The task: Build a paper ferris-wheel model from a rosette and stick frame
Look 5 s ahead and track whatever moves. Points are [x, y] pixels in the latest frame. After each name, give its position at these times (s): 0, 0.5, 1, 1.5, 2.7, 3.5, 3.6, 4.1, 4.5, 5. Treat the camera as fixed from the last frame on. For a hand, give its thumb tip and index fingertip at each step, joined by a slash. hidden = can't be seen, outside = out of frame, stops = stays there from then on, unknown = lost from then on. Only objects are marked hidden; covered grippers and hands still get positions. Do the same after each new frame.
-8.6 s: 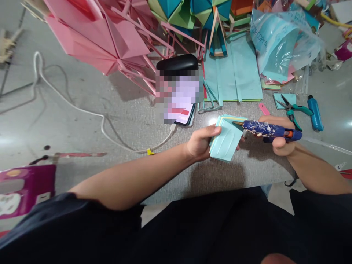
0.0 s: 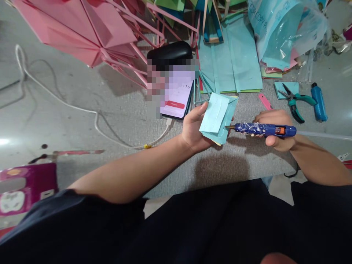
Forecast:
stack of folded blue and yellow paper: [218, 119] [218, 120] [218, 119] [217, 119] [221, 119] [225, 121] [226, 121] [222, 114] [216, 108] [215, 111]
blue hot glue gun: [265, 131] [268, 122] [270, 118] [266, 123] [347, 116] outside stops
single folded light blue paper piece: [286, 90] [286, 90] [286, 90] [286, 90] [286, 90] [286, 90] [285, 92] [322, 72] [255, 100] [252, 120]
left hand: [208, 97]/[223, 106] [207, 96]/[224, 105] [208, 97]/[227, 108] [208, 99]/[230, 108] [211, 100]/[230, 110] [216, 104]/[233, 112] [217, 104]/[234, 112] [213, 98]/[231, 106] [202, 91]/[224, 98] [202, 93]/[223, 105]
right hand: [265, 145]/[268, 138] [266, 136]/[272, 133] [267, 132]/[262, 128] [256, 139]/[258, 122] [343, 123]/[350, 117] [290, 90]/[286, 86] [286, 92]/[281, 86] [320, 74]/[318, 72] [246, 97]/[256, 85] [238, 123]/[243, 116]

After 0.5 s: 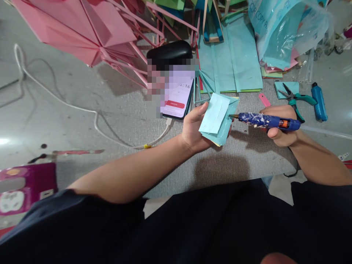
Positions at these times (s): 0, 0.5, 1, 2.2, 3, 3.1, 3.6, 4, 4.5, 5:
stack of folded blue and yellow paper: [218, 120] [218, 119] [217, 119] [221, 119] [225, 121] [226, 121] [222, 114] [216, 108] [215, 111] [213, 106]
blue hot glue gun: [268, 122] [271, 118] [267, 123] [348, 117] outside stops
single folded light blue paper piece: [287, 90] [287, 90] [287, 90] [287, 90] [287, 90] [285, 92] [323, 72] [256, 100] [253, 120] [256, 112]
left hand: [207, 96]/[224, 105] [208, 97]/[227, 108] [208, 99]/[230, 108] [211, 100]/[230, 110] [216, 104]/[233, 111] [217, 104]/[234, 112] [213, 98]/[231, 105] [202, 91]/[224, 97] [202, 93]/[223, 104] [215, 105]/[206, 77]
right hand: [266, 136]/[272, 133] [267, 132]/[262, 128] [256, 139]/[258, 122] [343, 123]/[350, 117] [290, 90]/[286, 86] [287, 91]/[282, 86] [320, 74]/[319, 72] [247, 97]/[257, 85] [238, 123]/[243, 116] [246, 117]/[249, 106]

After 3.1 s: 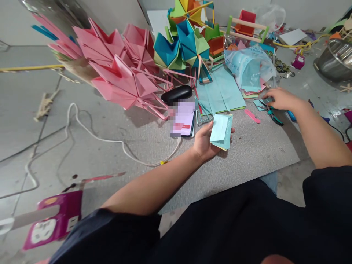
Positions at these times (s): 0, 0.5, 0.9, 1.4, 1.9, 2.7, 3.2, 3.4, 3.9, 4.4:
stack of folded blue and yellow paper: [222, 131] [218, 126] [213, 123] [212, 125] [211, 122] [213, 126] [214, 127] [214, 128] [217, 129] [219, 129]
single folded light blue paper piece: [261, 104] [274, 89] [236, 111] [236, 122] [235, 116] [231, 122] [230, 124] [230, 125] [229, 126] [229, 128]
left hand: [213, 120]/[226, 124] [209, 116]/[223, 120] [202, 113]/[218, 115] [202, 114]/[218, 120] [212, 120]/[202, 104] [226, 130]/[209, 111] [228, 134]/[213, 116] [227, 134]/[214, 117] [229, 139]/[216, 119] [226, 141]/[219, 119]
right hand: [264, 103]/[260, 100] [280, 89]/[279, 88] [234, 112]/[239, 103] [230, 130]/[234, 126] [235, 125]/[237, 118] [230, 139]/[234, 124] [229, 144]/[231, 126] [228, 145]/[230, 127] [225, 150]/[225, 126] [226, 155]/[223, 125]

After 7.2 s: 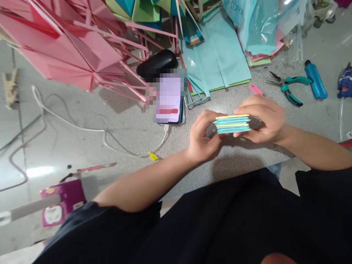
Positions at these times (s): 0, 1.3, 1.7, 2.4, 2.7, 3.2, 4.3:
stack of folded blue and yellow paper: [232, 124] [218, 109] [221, 111] [222, 110] [222, 109] [222, 104] [227, 127]
left hand: [235, 133]/[226, 120] [213, 113]/[201, 97] [212, 113]/[208, 105] [217, 112]/[205, 108] [219, 114]/[207, 108] [217, 116]/[203, 99] [233, 132]/[225, 121]
right hand: [231, 136]/[229, 117] [237, 119]/[230, 94] [223, 135]/[217, 125] [225, 130]/[222, 126] [228, 126]/[229, 126] [228, 136]/[227, 93] [228, 129]/[224, 123]

